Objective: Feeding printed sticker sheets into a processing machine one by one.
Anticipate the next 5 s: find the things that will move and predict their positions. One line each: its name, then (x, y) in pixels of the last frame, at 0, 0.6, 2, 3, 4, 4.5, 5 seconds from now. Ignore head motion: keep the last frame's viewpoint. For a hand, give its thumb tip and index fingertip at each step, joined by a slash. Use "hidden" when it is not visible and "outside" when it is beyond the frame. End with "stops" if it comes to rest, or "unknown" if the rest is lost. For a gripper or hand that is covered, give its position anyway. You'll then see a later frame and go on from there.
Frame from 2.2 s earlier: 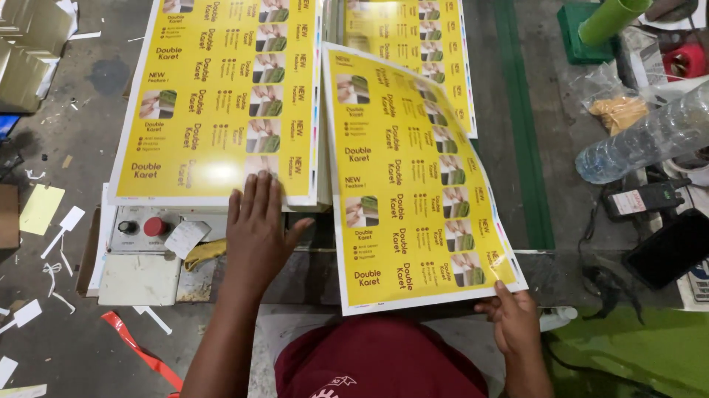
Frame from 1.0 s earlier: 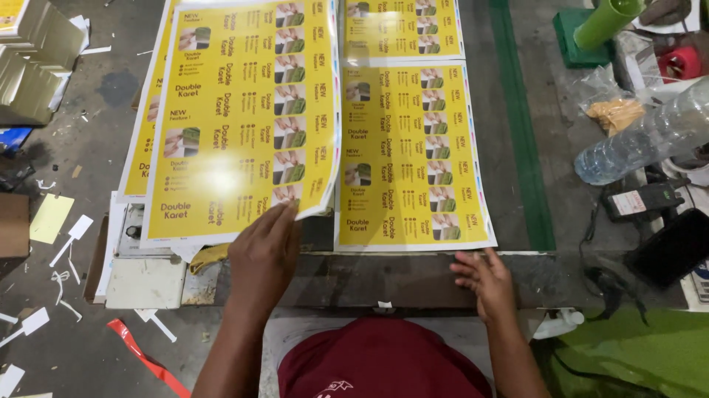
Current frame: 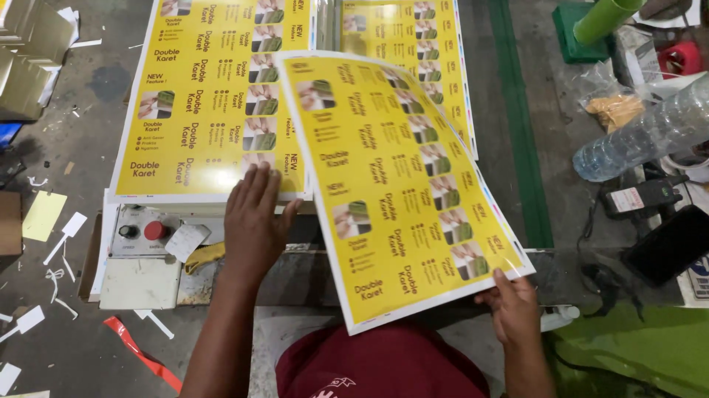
yellow printed sticker sheet: (399, 182) (427, 195) (407, 27) (407, 27) (407, 27) (407, 27) hidden
yellow printed sticker sheet: (216, 83) (234, 102) (324, 170) (431, 196) (407, 34) stops
yellow printed sticker sheet: hidden hidden (180, 93) (231, 98) (247, 122) (331, 167) (417, 175)
left hand: (299, 203)/(276, 173) (279, 194)/(279, 181) (413, 281)/(410, 255) (270, 203)/(268, 186) (302, 227)/(305, 213) (409, 282)/(405, 251) (306, 214)/(271, 178)
right hand: (500, 274)/(493, 267) (504, 292)/(498, 286) (427, 268)/(415, 258) (509, 294)/(503, 288) (471, 266)/(472, 251) (434, 270)/(422, 259) (498, 281)/(491, 273)

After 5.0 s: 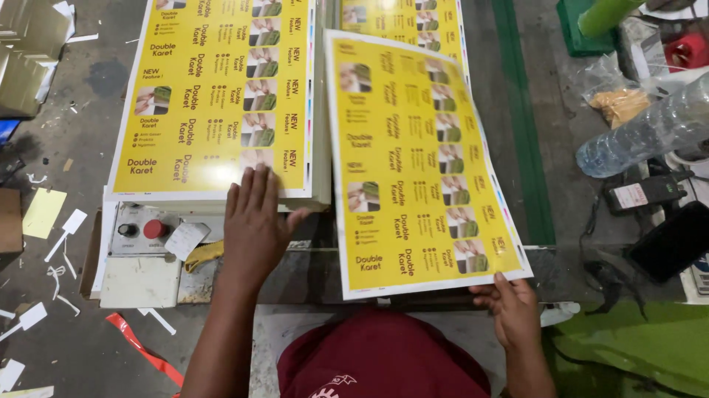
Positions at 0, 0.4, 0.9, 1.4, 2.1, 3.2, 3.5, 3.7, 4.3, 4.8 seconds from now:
yellow printed sticker sheet: (419, 171) (434, 190) (429, 190) (421, 24) (421, 24) (421, 24) (421, 24) (421, 24) (421, 24) hidden
yellow printed sticker sheet: (216, 83) (228, 94) (246, 106) (243, 109) (340, 160) (428, 198) (419, 182) (416, 165) (417, 36) (417, 36)
yellow printed sticker sheet: hidden hidden (136, 129) (136, 129) (136, 129) (250, 105) (246, 108) (246, 106) (319, 158) (397, 178)
left hand: (307, 211)/(271, 175) (274, 200)/(271, 186) (297, 211)/(294, 197) (298, 216)/(296, 203) (385, 258)/(376, 237) (295, 208)/(293, 195) (299, 212)/(295, 201) (297, 211)/(295, 199) (403, 271)/(401, 258) (303, 199)/(297, 180)
right hand: (500, 277)/(493, 269) (501, 293)/(495, 287) (487, 295)/(481, 291) (476, 259)/(480, 246) (454, 262)/(443, 250) (498, 300)/(492, 292) (482, 288)/(477, 280) (480, 264)/(473, 256) (427, 282)/(412, 264) (492, 276)/(485, 267)

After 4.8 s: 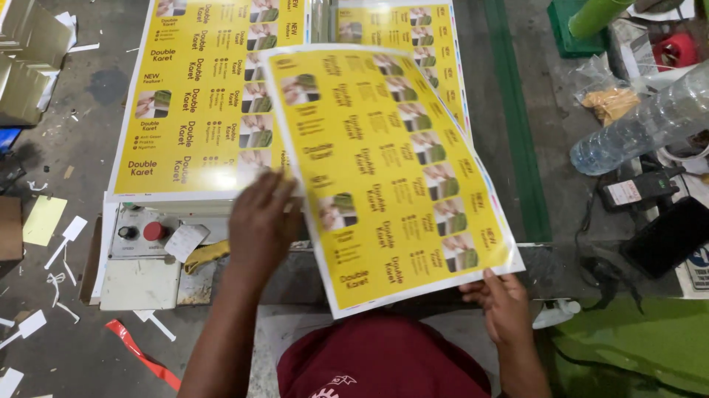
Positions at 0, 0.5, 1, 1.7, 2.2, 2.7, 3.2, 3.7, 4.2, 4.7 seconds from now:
yellow printed sticker sheet: (388, 177) (428, 192) (415, 195) (391, 37) stops
yellow printed sticker sheet: (205, 88) (223, 99) (238, 111) (255, 134) (337, 163) (419, 187) (422, 195) (403, 179) (397, 24) (397, 24)
yellow printed sticker sheet: hidden hidden (138, 124) (138, 124) (138, 124) (138, 124) (225, 103) (233, 111) (234, 119) (314, 162)
left hand: (297, 201)/(291, 182) (274, 216)/(269, 191) (284, 212)/(283, 194) (323, 237)/(323, 220) (388, 259)/(381, 239) (299, 206)/(266, 175) (270, 196)/(270, 184) (289, 214)/(285, 197) (298, 226)/(299, 208) (404, 282)/(401, 254)
right hand: (488, 273)/(481, 265) (500, 294)/(494, 288) (483, 296)/(478, 289) (459, 272)/(459, 255) (444, 263)/(436, 254) (496, 283)/(488, 279) (496, 291)/(488, 290) (466, 281)/(459, 279) (464, 256)/(463, 241) (415, 265)/(403, 254)

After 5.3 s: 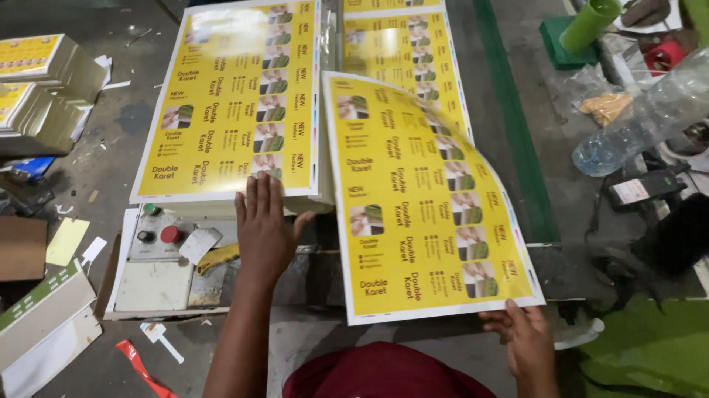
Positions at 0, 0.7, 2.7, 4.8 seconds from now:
yellow printed sticker sheet: (427, 205) (414, 196) outside outside
yellow printed sticker sheet: (238, 97) (209, 113) (432, 220) outside
yellow printed sticker sheet: hidden hidden (241, 129) (430, 192)
left hand: (309, 212)/(273, 180) (272, 201)/(269, 191) unknown
right hand: (511, 302)/(505, 295) (494, 292)/(490, 289) (535, 328)/(532, 320) (526, 297)/(524, 276)

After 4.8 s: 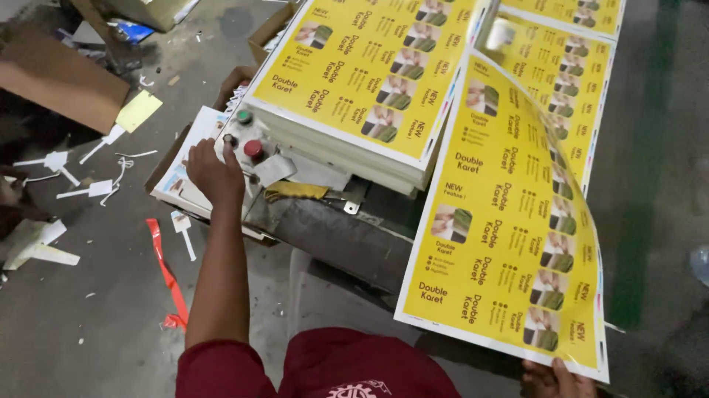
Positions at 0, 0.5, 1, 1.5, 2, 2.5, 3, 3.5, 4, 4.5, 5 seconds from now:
yellow printed sticker sheet: (510, 221) (511, 225) (512, 230) (542, 155) outside outside outside outside outside outside hidden
yellow printed sticker sheet: (371, 61) (371, 61) (371, 61) (371, 61) (368, 67) (454, 141) (510, 199) (509, 190) (520, 134) (588, 24) (588, 24)
yellow printed sticker sheet: hidden hidden hidden hidden hidden outside outside (478, 4) (458, 20) (493, 118) (506, 180)
left hand: (230, 149)/(216, 143) (238, 145)/(221, 144) (233, 144)/(214, 144) (373, 182)/(354, 137) (365, 159)/(371, 149) (471, 265)/(473, 234) (391, 190)/(374, 143) (378, 171)/(383, 153) (380, 172)/(386, 160) (478, 268)/(483, 244) (403, 179)/(385, 143)

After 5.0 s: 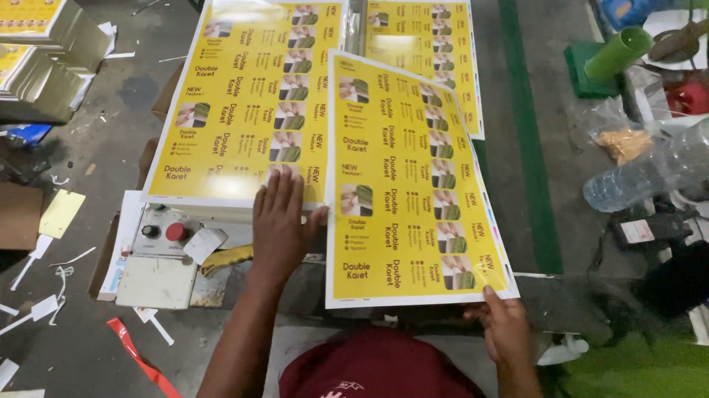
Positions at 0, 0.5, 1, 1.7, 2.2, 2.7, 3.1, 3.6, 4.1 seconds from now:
yellow printed sticker sheet: (412, 188) (424, 200) (420, 150) (419, 41) (419, 41) (419, 41) (419, 41) (419, 41) hidden
yellow printed sticker sheet: (253, 97) (261, 106) (262, 114) (342, 180) (432, 192) (425, 195) (420, 156) (417, 45) (417, 45)
yellow printed sticker sheet: hidden hidden hidden (206, 104) (206, 104) (259, 108) (258, 113) (307, 158) (386, 185)
left hand: (326, 209)/(298, 180) (295, 222)/(296, 195) (297, 214)/(301, 195) (420, 291)/(416, 255) (322, 221)/(292, 183) (298, 213)/(296, 196) (304, 210)/(304, 198) (387, 267)/(388, 245) (339, 229)/(334, 206)
right hand: (489, 291)/(480, 285) (490, 299)/(481, 299) (475, 231)/(476, 223) (437, 268)/(430, 255) (505, 295)/(500, 291) (486, 291)/(483, 286) (471, 233)/(469, 230) (425, 273)/(417, 255) (486, 282)/(478, 276)

